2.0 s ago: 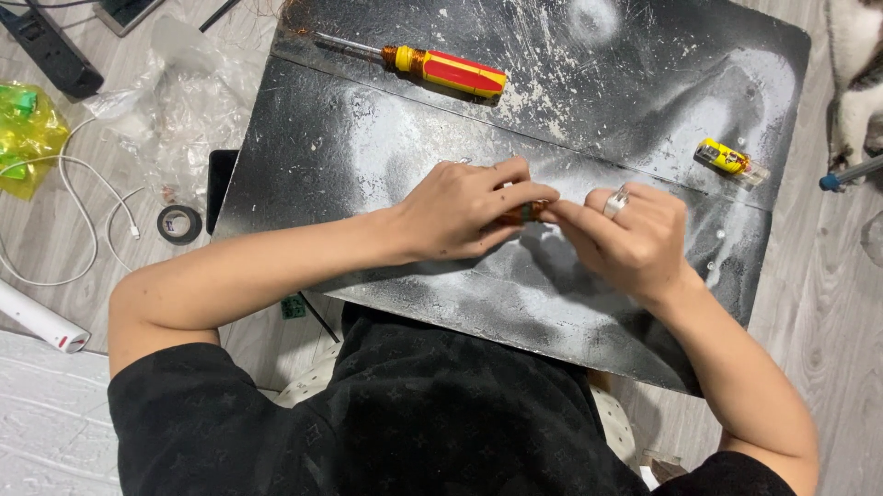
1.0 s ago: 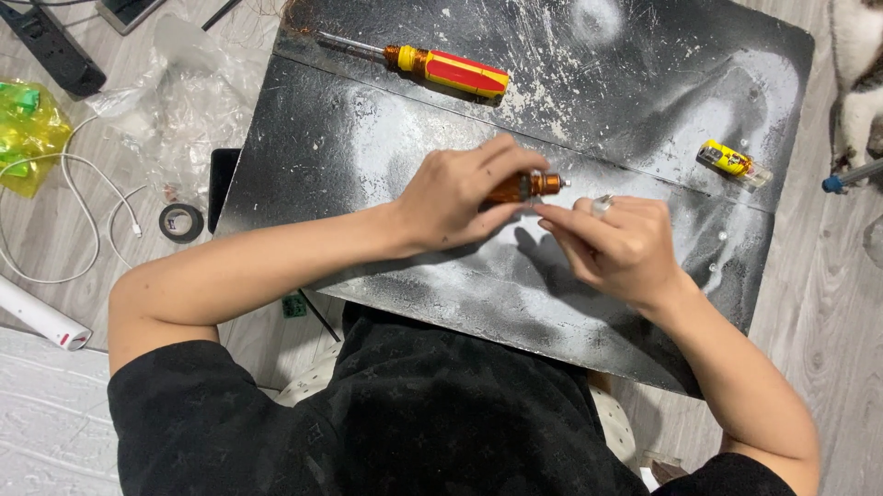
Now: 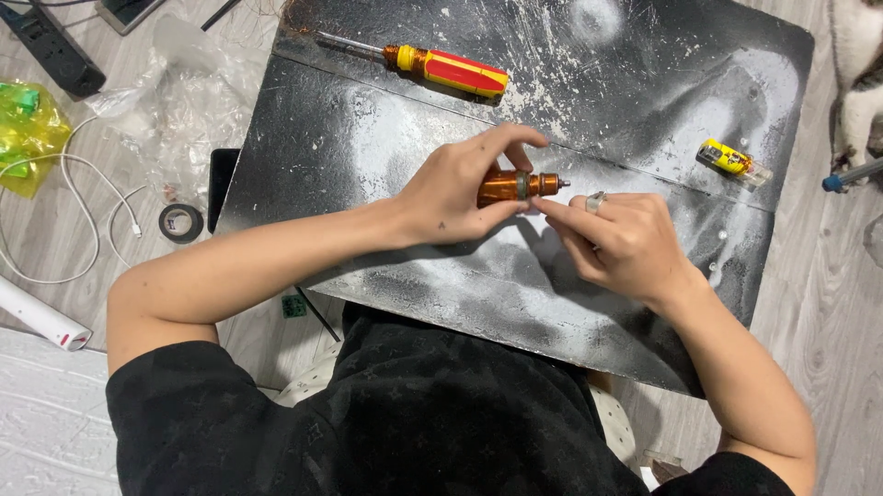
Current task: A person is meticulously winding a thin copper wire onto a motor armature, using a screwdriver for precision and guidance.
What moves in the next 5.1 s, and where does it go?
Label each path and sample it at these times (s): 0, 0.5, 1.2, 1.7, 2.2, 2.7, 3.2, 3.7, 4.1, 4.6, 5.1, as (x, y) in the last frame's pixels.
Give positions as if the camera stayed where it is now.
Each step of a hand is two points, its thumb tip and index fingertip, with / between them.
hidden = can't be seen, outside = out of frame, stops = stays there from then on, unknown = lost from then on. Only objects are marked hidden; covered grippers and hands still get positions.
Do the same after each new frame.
copper-wound motor armature: (516, 185) (524, 225) (523, 185) (529, 217) (539, 214) (539, 206) (519, 177) (521, 181) (527, 223) (522, 184) (522, 211)
left hand: (523, 203)/(547, 140) (529, 243)/(562, 202) (532, 204)/(549, 157) (536, 231)/(558, 203) (533, 222)/(557, 199) (539, 210)/(561, 189) (534, 195)/(546, 156) (533, 201)/(545, 161) (538, 240)/(562, 210) (536, 204)/(552, 152) (531, 233)/(551, 197)
right hand: (561, 212)/(546, 209) (568, 199)/(549, 193) (550, 210)/(539, 205) (562, 201)/(552, 194) (566, 201)/(557, 202) (567, 213)/(557, 204) (560, 214)/(548, 196) (572, 200)/(554, 197) (563, 194)/(553, 185) (552, 213)/(544, 214) (567, 209)/(553, 208)

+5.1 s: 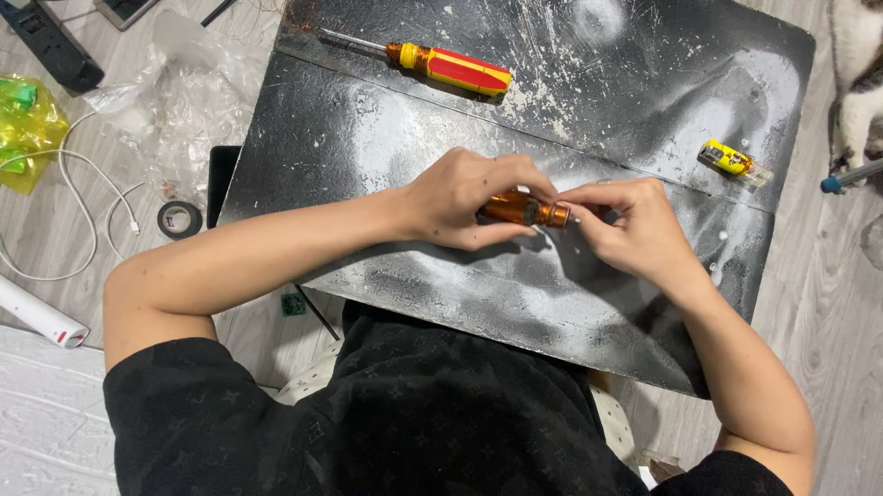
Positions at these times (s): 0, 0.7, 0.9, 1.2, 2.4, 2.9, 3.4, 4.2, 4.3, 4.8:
copper-wound motor armature: (524, 209) (525, 235) (528, 244) (528, 214) (521, 203) (533, 218) (535, 198) (545, 240) (538, 234) (527, 196)
left hand: (532, 232)/(553, 195) (534, 251)/(559, 229) (534, 251)/(560, 235) (540, 230)/(566, 190) (534, 224)/(545, 184) (541, 229)/(565, 196) (549, 214)/(572, 171) (542, 255)/(574, 230) (542, 251)/(572, 217) (538, 210)/(540, 184)
right hand: (568, 208)/(554, 207) (574, 184)/(570, 181) (571, 181)/(568, 181) (569, 203)/(572, 212) (558, 209)/(551, 206) (566, 196)/(571, 208) (560, 213)/(556, 218) (555, 196)/(554, 195) (557, 196)/(556, 195) (558, 215)/(551, 219)

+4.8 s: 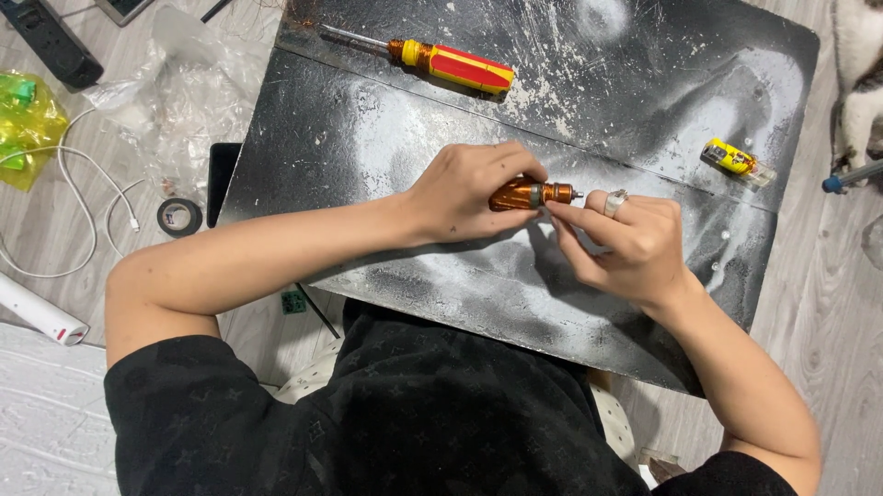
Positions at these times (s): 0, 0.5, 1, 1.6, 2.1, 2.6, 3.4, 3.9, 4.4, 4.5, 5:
copper-wound motor armature: (528, 194) (527, 191) (527, 216) (527, 180) (526, 222) (525, 192) (530, 228) (526, 202) (526, 180) (523, 175) (534, 229)
left hand: (539, 208)/(542, 182) (545, 213)/(552, 172) (534, 232)/(551, 200) (541, 205)/(543, 156) (543, 243)/(554, 210) (539, 208)/(547, 163) (536, 232)/(563, 213) (535, 217)/(555, 173) (536, 202)/(543, 157) (537, 198)/(541, 152) (540, 238)/(555, 213)
right hand: (560, 213)/(553, 217) (553, 218)/(553, 217) (558, 193)/(557, 193) (559, 213)/(550, 214) (565, 197)/(559, 197) (562, 211)/(555, 211) (565, 203)/(556, 202) (566, 201)/(561, 204) (557, 213)/(552, 211) (555, 215)/(547, 212) (560, 203)/(554, 200)

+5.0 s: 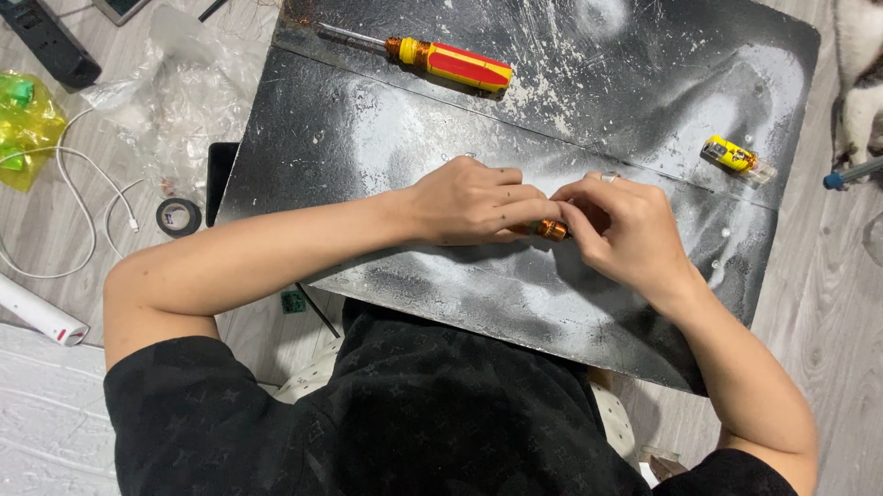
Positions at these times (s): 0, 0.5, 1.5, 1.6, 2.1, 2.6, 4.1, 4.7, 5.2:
copper-wound motor armature: (534, 227) (529, 198) (520, 165) (517, 162) (521, 172) (526, 174) (517, 158) (526, 201) (522, 182)
left hand: (540, 236)/(555, 211) (536, 210)/(561, 171) (532, 182)/(530, 126) (532, 181)/(528, 124) (540, 193)/(535, 142) (542, 194)/(553, 157) (536, 174)/(536, 140) (536, 213)/(543, 184) (540, 201)/(542, 156)
right hand: (560, 201)/(554, 198) (565, 205)/(560, 204) (550, 226)/(538, 202) (552, 230)/(535, 202) (581, 348)/(542, 313) (706, 376)/(677, 361) (558, 204)/(542, 199) (568, 187)/(571, 185) (564, 208)/(558, 211)

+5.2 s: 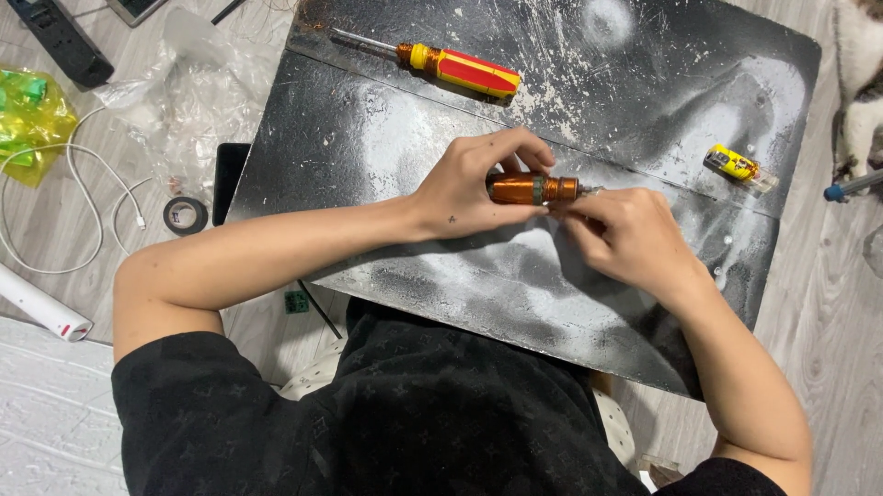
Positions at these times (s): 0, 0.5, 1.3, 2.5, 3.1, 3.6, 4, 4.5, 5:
copper-wound motor armature: (530, 189) (533, 205) (533, 200) (534, 199) (534, 210) (533, 192) (535, 215) (534, 198) (535, 215)
tangled bundle of thin copper wire: hidden hidden hidden hidden hidden (772, 304) (774, 319) (744, 320) (737, 313)
left hand: (547, 209)/(550, 164) (541, 218)/(558, 189) (541, 213)/(558, 177) (540, 217)/(557, 172) (541, 232)/(562, 185) (543, 209)/(557, 159) (541, 235)/(569, 187) (540, 211)/(560, 164) (543, 233)/(564, 188)
right hand: (569, 216)/(564, 218) (578, 219)/(574, 223) (580, 206)/(572, 212) (567, 220)/(563, 227) (566, 204)/(558, 204) (562, 232)/(557, 234) (566, 214)/(555, 211) (564, 229)/(559, 231) (571, 207)/(563, 207)

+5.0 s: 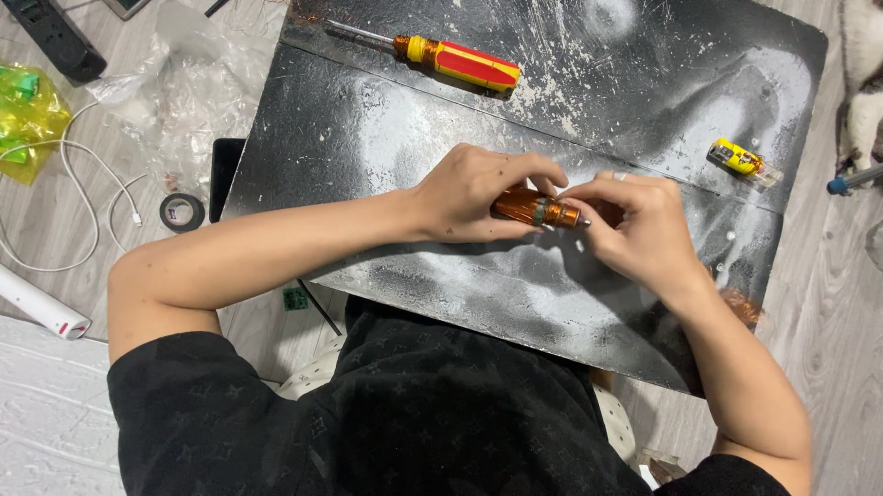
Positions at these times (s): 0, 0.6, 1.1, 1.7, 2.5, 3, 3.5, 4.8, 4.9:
copper-wound motor armature: (534, 209) (530, 173) (534, 214) (532, 187) (527, 209) (483, 158) (478, 121) stops
tangled bundle of thin copper wire: (740, 307) (701, 277) (705, 251) hidden hidden (613, 219) (627, 219) (639, 189) (635, 188)
left hand: (542, 228)/(564, 181) (545, 198)/(551, 137) (541, 233)/(563, 191) (539, 205)/(554, 157) (532, 224)/(545, 205) (498, 238)/(485, 193) (517, 215)/(538, 192) (525, 186)/(527, 179) (531, 207)/(546, 160)
right hand: (571, 200)/(562, 200) (562, 216)/(554, 217) (578, 193)/(571, 195) (565, 210)/(564, 217) (565, 216)/(561, 209) (590, 224)/(571, 205) (579, 215)/(581, 182) (607, 207)/(628, 135) (602, 198)/(616, 151)

